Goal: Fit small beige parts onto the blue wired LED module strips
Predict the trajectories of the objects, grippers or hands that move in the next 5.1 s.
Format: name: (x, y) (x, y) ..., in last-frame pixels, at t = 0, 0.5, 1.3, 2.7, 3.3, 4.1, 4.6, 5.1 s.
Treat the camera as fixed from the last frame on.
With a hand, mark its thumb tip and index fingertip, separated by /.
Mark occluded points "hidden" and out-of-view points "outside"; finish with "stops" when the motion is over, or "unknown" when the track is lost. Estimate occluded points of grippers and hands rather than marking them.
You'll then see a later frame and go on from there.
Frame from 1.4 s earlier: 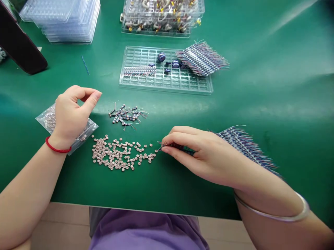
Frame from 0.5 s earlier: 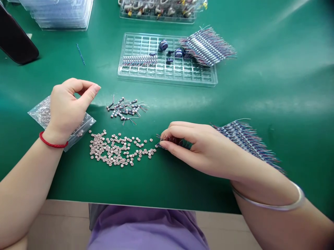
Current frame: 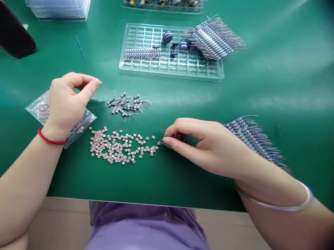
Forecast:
blue wired LED module strip: (178, 141) (176, 143) (175, 143) (173, 146) (173, 145) (185, 167) (181, 165) (179, 166)
left hand: (98, 84)/(100, 86) (99, 85)/(100, 89) (99, 84)/(101, 90) (100, 85)/(102, 90) (97, 85)/(100, 90) (101, 96)/(105, 102) stops
right hand: (167, 138)/(169, 145) (166, 141)/(168, 148) (167, 141)/(169, 149) (166, 143)/(167, 154) (164, 142)/(166, 152) (166, 152)/(165, 149) (164, 153)/(168, 153) (166, 155)/(168, 156)

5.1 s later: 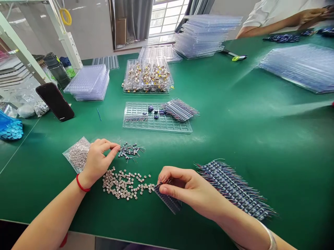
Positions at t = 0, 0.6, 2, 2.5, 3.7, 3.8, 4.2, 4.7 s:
blue wired LED module strip: (169, 198) (169, 198) (167, 193) (167, 192) (162, 197) (162, 199) (161, 202) (164, 199)
left hand: (117, 148)/(120, 149) (117, 147)/(119, 149) (116, 147)/(118, 149) (115, 147)/(118, 149) (157, 205)/(147, 187) (158, 200)/(147, 192) (145, 188)/(144, 191) (147, 183)/(147, 190)
right hand: (158, 188)/(164, 191) (156, 189)/(163, 191) (182, 206)/(167, 209) (179, 205)/(167, 207) (154, 190)/(157, 194) (151, 190)/(154, 194) (150, 191)/(151, 189) (150, 190)/(152, 190)

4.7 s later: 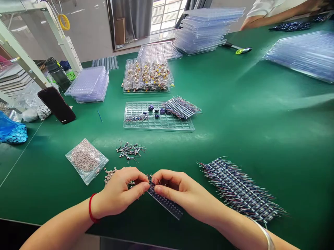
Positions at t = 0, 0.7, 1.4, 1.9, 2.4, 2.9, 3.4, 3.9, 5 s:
blue wired LED module strip: (164, 199) (176, 188) (174, 188) (175, 186) (173, 185) (172, 184) (169, 183) (166, 185) (171, 186)
left hand: (147, 184)/(148, 190) (125, 150)/(127, 147) (154, 190)/(150, 177) (155, 192)/(153, 179) (154, 191)/(152, 179) (154, 191)/(153, 179) (154, 191)/(154, 179) (154, 179)/(150, 178) (119, 141)/(118, 147)
right hand: (150, 190)/(153, 190) (158, 177)/(163, 181) (160, 175)/(164, 180) (161, 174)/(164, 177) (160, 176)/(163, 179) (160, 176)/(163, 179) (159, 170)/(160, 174) (154, 173)/(158, 178) (156, 174)/(163, 181)

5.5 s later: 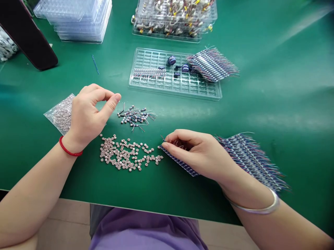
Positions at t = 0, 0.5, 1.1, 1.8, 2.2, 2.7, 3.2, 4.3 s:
blue wired LED module strip: (179, 158) (181, 155) (176, 152) (177, 149) (178, 161) (183, 158) (180, 155) (177, 149)
left hand: (119, 96)/(117, 107) (119, 96)/(117, 108) (121, 96)/(118, 109) (134, 109)/(130, 115) (159, 149)/(157, 155) (146, 133)/(143, 138) (156, 156)/(148, 149) (151, 163)/(153, 149)
right hand: (162, 144)/(168, 151) (164, 146)/(169, 153) (165, 148)/(166, 157) (163, 147)/(167, 154) (161, 149)/(165, 153) (166, 141)/(171, 146) (163, 140)/(166, 144) (174, 147)/(168, 154)

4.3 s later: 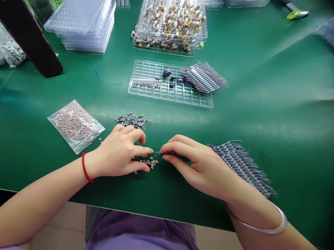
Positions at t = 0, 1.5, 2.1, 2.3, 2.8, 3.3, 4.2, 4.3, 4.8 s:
blue wired LED module strip: (171, 154) (167, 157) (167, 156) (168, 161) (168, 164) (168, 163) (171, 164) (172, 164) (174, 156)
left hand: (147, 167)/(150, 154) (124, 116)/(124, 115) (125, 116)/(124, 114) (125, 117)/(124, 114) (125, 116)/(124, 114) (126, 115)/(125, 115) (155, 155)/(154, 158) (155, 154)/(154, 157) (139, 131)/(137, 134)
right hand: (168, 153)/(163, 159) (156, 156)/(160, 161) (159, 156)/(161, 163) (161, 157)/(160, 164) (159, 159)/(155, 165) (158, 159)/(155, 165) (155, 156)/(159, 159) (156, 156)/(159, 158) (161, 142)/(161, 143)

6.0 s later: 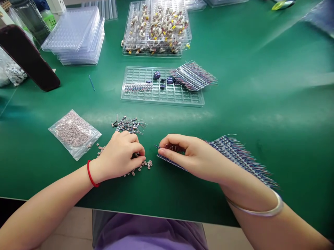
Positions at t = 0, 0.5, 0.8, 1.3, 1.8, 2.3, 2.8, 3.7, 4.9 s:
blue wired LED module strip: (172, 155) (177, 154) (178, 155) (180, 155) (180, 155) (178, 156) (175, 166) (170, 164) (177, 162)
left hand: (143, 156)/(142, 158) (148, 159)/(142, 158) (151, 165)/(148, 164) (147, 160)/(146, 163) (151, 166)/(146, 164) (148, 157)/(145, 161) (149, 162)/(145, 162) (151, 160)/(148, 162) (152, 165)/(149, 165)
right hand: (159, 150)/(163, 156) (162, 141)/(167, 148) (162, 141)/(168, 149) (165, 141)/(170, 149) (164, 146)/(170, 153) (163, 150)/(168, 157) (160, 156)/(165, 164) (157, 157)/(162, 163) (162, 151)/(170, 158)

